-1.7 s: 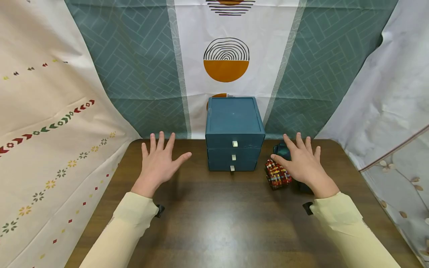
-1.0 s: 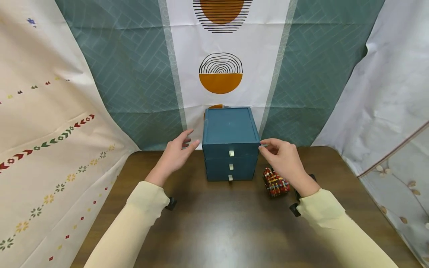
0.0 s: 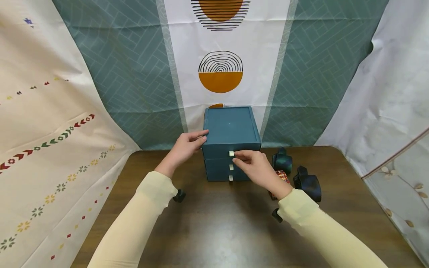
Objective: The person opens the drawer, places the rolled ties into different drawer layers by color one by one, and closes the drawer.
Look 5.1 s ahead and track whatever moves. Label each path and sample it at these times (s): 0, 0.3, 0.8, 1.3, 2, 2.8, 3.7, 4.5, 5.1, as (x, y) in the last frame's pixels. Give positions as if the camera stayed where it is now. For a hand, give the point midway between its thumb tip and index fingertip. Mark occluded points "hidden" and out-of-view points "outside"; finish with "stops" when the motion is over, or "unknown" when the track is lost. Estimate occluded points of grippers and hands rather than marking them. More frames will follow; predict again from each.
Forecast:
teal drawer with white pull tab: (231, 151) (231, 151) (231, 151) (231, 151) (231, 152) (231, 154) (231, 156) (231, 161) (231, 165)
right hand: (231, 158) (231, 156) (228, 154) (227, 153) (227, 154) (228, 157) (228, 160) (228, 164) (228, 169)

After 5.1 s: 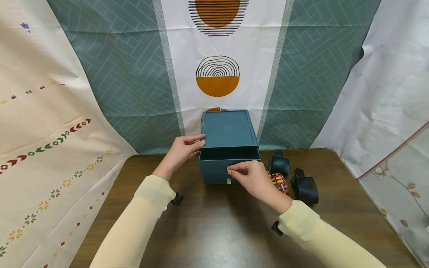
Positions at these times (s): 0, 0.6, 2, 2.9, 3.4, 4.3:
teal drawer with white pull tab: (229, 167) (229, 172) (230, 179) stops
right hand: (226, 172) (226, 175) (228, 185) (239, 174) (268, 146) (276, 180)

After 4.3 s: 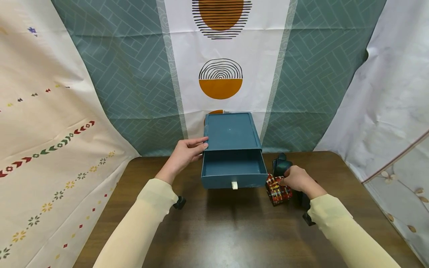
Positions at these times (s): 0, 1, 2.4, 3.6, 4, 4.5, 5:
rolled red and yellow plaid tie: (279, 191) (276, 192) (269, 174) (257, 134) (242, 146) (228, 160) (225, 164)
right hand: (280, 183) (279, 187) (273, 175) (262, 130) (245, 140) (232, 155) (229, 161)

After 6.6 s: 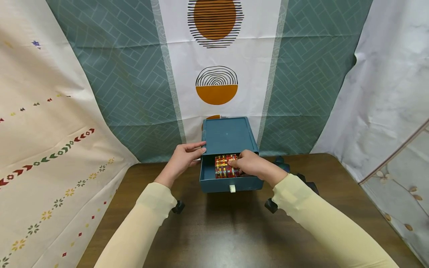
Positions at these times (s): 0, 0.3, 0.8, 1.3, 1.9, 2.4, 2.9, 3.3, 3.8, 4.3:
right hand: (229, 165) (230, 165) (231, 166) (234, 164) (236, 173) (233, 187) stops

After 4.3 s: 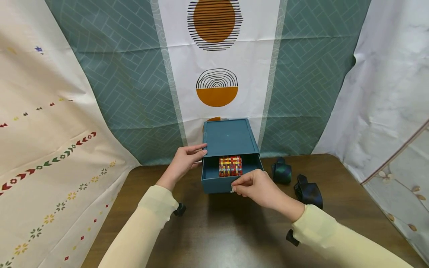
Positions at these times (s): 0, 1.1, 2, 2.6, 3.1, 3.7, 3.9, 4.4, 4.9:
teal drawer with white pull tab: (232, 185) (230, 175) (231, 169) (231, 166) (230, 164) stops
right hand: (231, 190) (229, 179) (229, 172) (229, 169) (228, 167) (227, 166) (228, 166) (230, 176) (229, 178)

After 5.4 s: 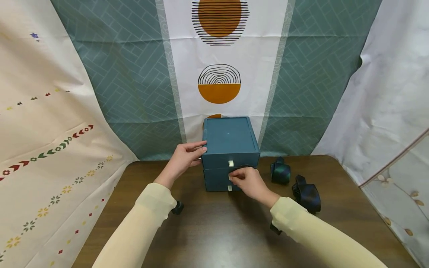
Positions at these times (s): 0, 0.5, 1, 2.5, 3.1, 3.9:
teal drawer with white pull tab: (230, 175) (230, 175) (230, 177) (230, 183) (230, 185) (231, 191)
right hand: (227, 178) (226, 179) (226, 179) (228, 186) (228, 190) (228, 196)

